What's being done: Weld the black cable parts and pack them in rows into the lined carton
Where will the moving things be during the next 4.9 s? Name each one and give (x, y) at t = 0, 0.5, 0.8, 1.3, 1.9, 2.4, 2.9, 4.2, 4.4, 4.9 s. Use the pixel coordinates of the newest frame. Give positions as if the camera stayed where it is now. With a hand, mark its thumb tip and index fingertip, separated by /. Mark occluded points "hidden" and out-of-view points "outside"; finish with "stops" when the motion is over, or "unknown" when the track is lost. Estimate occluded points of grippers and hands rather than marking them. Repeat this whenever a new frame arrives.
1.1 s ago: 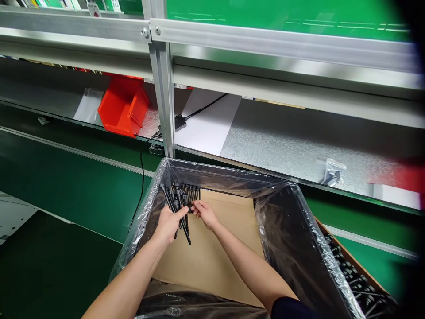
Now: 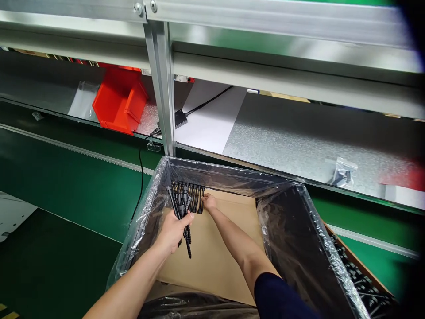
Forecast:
bunch of black cable parts: (180, 220) (180, 220) (182, 220) (179, 217) (177, 217) (178, 218) (177, 218) (179, 219) (181, 219) (187, 225)
black cable part: hidden hidden (191, 222) (195, 219) (214, 217) (209, 205) (204, 201) (204, 201) (204, 201) hidden
black cable part: hidden hidden hidden hidden hidden hidden hidden hidden (189, 207) (198, 212)
right hand: (202, 197)/(202, 197) (201, 197)/(202, 198) (198, 211)/(192, 215) (195, 229)/(195, 223) (218, 211)/(213, 208) (209, 208)/(209, 205) (205, 203)/(204, 204) (206, 196)/(206, 199) (207, 195)/(207, 198) (196, 213)/(197, 219)

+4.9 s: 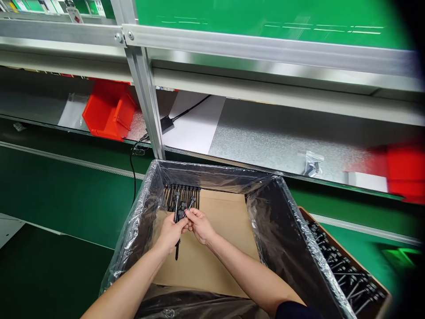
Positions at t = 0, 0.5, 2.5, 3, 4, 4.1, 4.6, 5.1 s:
bunch of black cable parts: (178, 222) (174, 218) (177, 220) (178, 221) (178, 217) stops
black cable part: (189, 209) (206, 204) (201, 202) (201, 202) hidden hidden hidden hidden
black cable part: hidden hidden hidden hidden (206, 215) (210, 214) (208, 205) (205, 203)
right hand: (187, 211)/(188, 217) (207, 205)/(204, 203) (203, 202)/(205, 205) (204, 201)/(202, 202) (206, 214)/(203, 212) (210, 210)/(206, 210) (209, 203)/(208, 199) (207, 202)/(205, 201)

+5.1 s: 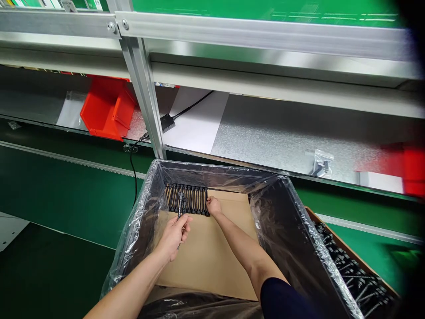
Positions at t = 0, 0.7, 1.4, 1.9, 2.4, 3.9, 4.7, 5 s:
black cable part: hidden (193, 226) (211, 201) (210, 201) (211, 203) hidden hidden hidden
black cable part: hidden hidden (193, 213) (193, 213) (210, 245) (211, 200) stops
left hand: (188, 214)/(191, 220) (194, 219)/(196, 228) (190, 223)/(196, 224) (190, 223)/(195, 223) (203, 251)/(198, 257) (197, 245)/(198, 237) (195, 247)/(195, 239) (189, 238)/(185, 231)
right hand: (209, 202)/(207, 201) (197, 210)/(195, 214) (210, 198)/(210, 201) (209, 198)/(208, 200) (209, 241)/(200, 242) (219, 204)/(220, 208) (365, 263)/(367, 268) unknown

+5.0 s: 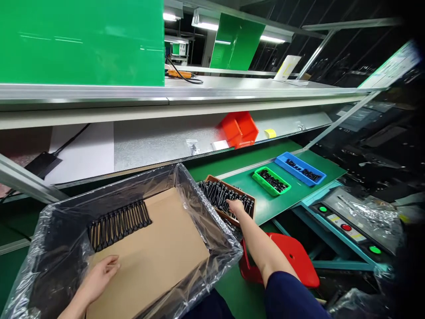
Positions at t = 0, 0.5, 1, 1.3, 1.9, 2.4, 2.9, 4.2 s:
bunch of black cable parts: hidden hidden hidden hidden (206, 191) (209, 191) (211, 192) (129, 258)
left hand: (121, 263)/(121, 260) (125, 267)/(120, 265) (123, 268)/(119, 269) (121, 271)/(117, 270) (124, 270)/(120, 273) (125, 271)/(121, 272) (127, 270)/(123, 273) (140, 251)/(141, 243)

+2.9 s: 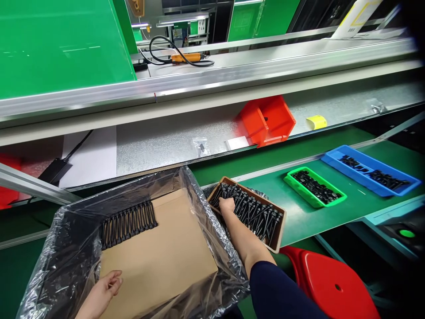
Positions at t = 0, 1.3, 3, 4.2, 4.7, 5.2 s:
bunch of black cable parts: (224, 197) (117, 274) (86, 271) (101, 272) (105, 269) (103, 270)
black cable part: hidden hidden hidden (110, 267) (162, 221) (162, 218)
left hand: (124, 277)/(124, 275) (127, 269)/(133, 257) (97, 259)/(97, 258) (111, 261)/(115, 261) (113, 266)/(115, 257) (114, 263)/(112, 263)
right hand: (220, 198)/(226, 199) (123, 283)/(119, 279) unknown

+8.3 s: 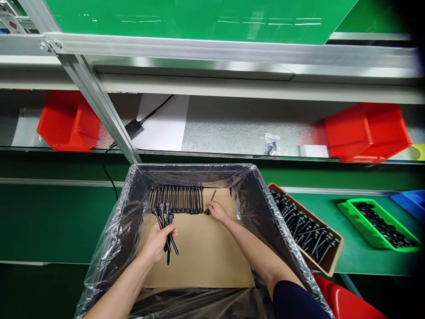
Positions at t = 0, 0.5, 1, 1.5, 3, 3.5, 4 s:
black cable part: hidden hidden (175, 237) (177, 234) (207, 200) (207, 200) hidden
black cable part: hidden hidden hidden hidden (178, 232) (212, 201) (208, 200)
left hand: (177, 223)/(172, 222) (176, 222)/(172, 222) (178, 223)/(173, 223) (177, 222)/(174, 222) (181, 227)/(179, 227) (176, 222)/(176, 223) (177, 222)/(176, 225)
right hand: (210, 206)/(205, 205) (206, 204)/(205, 198) (203, 203)/(202, 198) (174, 234)/(176, 231) (177, 222)/(176, 229) (214, 205)/(208, 202) (210, 202)/(208, 196)

